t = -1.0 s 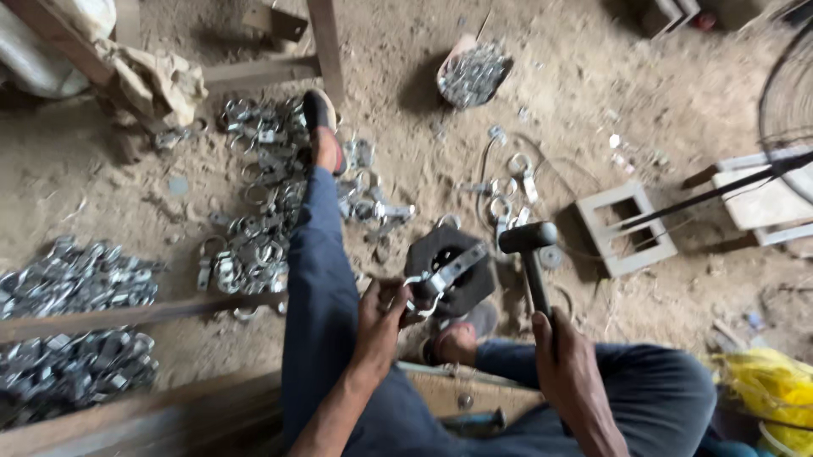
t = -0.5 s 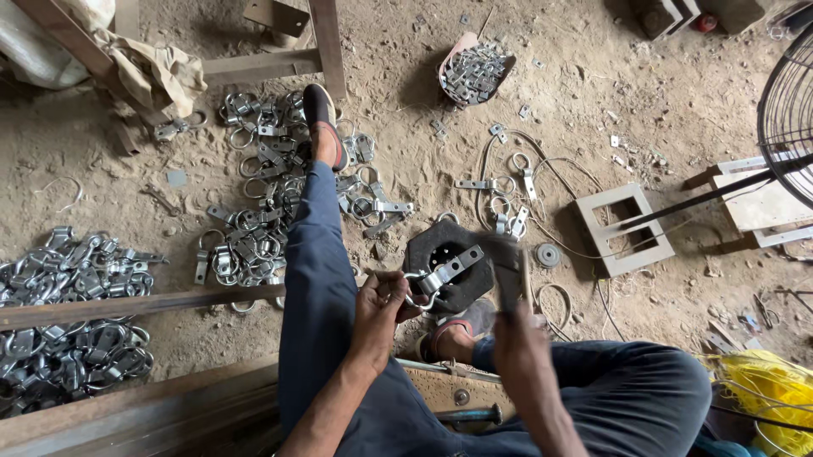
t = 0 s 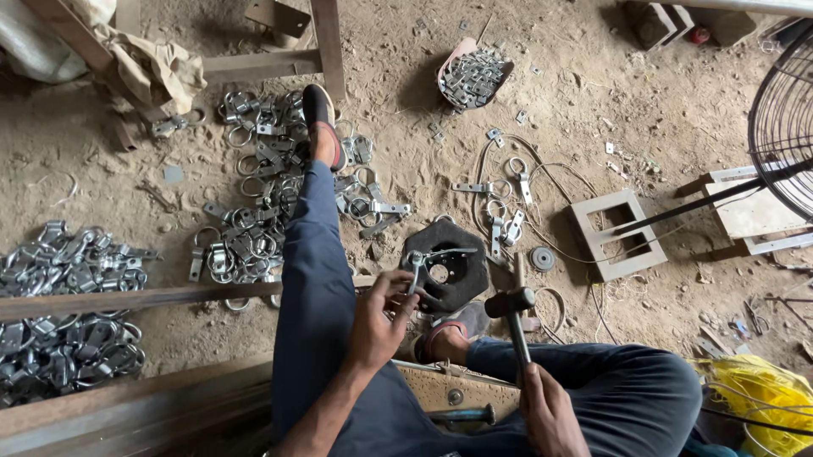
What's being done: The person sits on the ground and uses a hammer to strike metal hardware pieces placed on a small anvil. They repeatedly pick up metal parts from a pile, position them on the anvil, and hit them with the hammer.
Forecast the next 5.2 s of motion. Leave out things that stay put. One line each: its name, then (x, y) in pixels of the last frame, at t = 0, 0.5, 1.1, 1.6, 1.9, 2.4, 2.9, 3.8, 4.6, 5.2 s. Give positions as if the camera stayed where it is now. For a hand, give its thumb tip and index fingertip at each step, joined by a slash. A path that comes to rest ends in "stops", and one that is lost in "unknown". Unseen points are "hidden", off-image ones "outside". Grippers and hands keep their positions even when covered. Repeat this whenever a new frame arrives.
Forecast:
dark-headed hammer: (517, 330) (528, 290) (491, 287) (663, 246) (495, 289) (547, 281) (486, 281) (479, 297) (520, 248) (509, 263)
steel strap bracket with ring: (424, 264) (435, 289) (436, 288) (441, 289) (439, 288) stops
left hand: (415, 296)/(409, 281) (415, 334)/(429, 321) (418, 333)/(432, 317) (420, 329)/(433, 314) (421, 331)/(434, 317) (400, 293)/(403, 277) (401, 294)/(403, 277) (404, 302)/(406, 286) (405, 301)/(410, 287) (400, 300)/(403, 286)
right hand: (527, 365)/(519, 383) (537, 331)/(534, 346) (497, 323)/(502, 326) (622, 306)/(603, 321) (503, 325)/(509, 321) (553, 327)/(548, 342) (499, 322)/(504, 322) (492, 331)/(496, 329) (528, 243)/(528, 258) (519, 289)/(516, 312)

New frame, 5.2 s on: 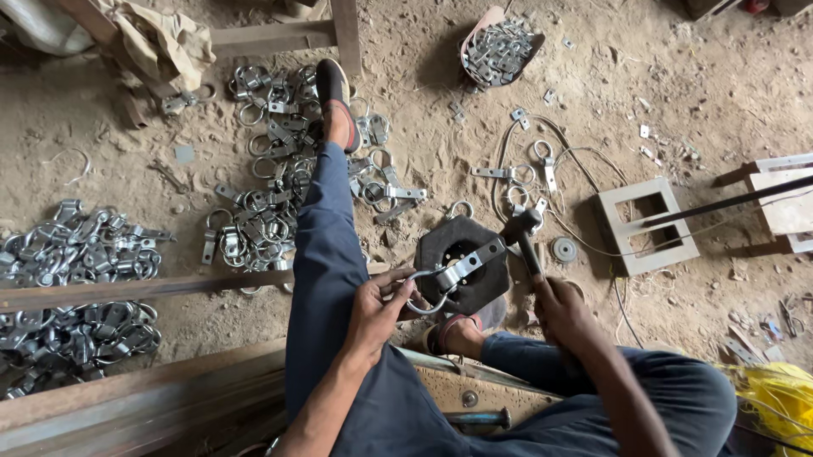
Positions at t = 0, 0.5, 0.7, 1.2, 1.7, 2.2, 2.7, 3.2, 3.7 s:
dark-headed hammer: (530, 254) (558, 259) (551, 277) (527, 325) (553, 315) (559, 317) (577, 280) (529, 260) (494, 290)
steel strap bracket with ring: (450, 275) (442, 295) (443, 298) (417, 310) (415, 338) hidden hidden hidden hidden
steel strap bracket with ring: hidden hidden hidden hidden hidden (457, 274) (450, 285) (450, 285) (441, 288)
left hand: (413, 286)/(417, 272) (425, 335)/(441, 325) (426, 348)/(440, 339) (427, 340)/(438, 326) (442, 216)/(459, 207) (434, 327)/(445, 317) (426, 336)/(442, 323) stops
right hand: (538, 281)/(532, 305) (560, 311)/(546, 318) (554, 332)/(544, 336) (532, 368)/(522, 363) (552, 353)/(532, 359) (551, 355)/(532, 363) (570, 343)/(560, 345) (537, 319)/(524, 325) (504, 331)/(501, 337)

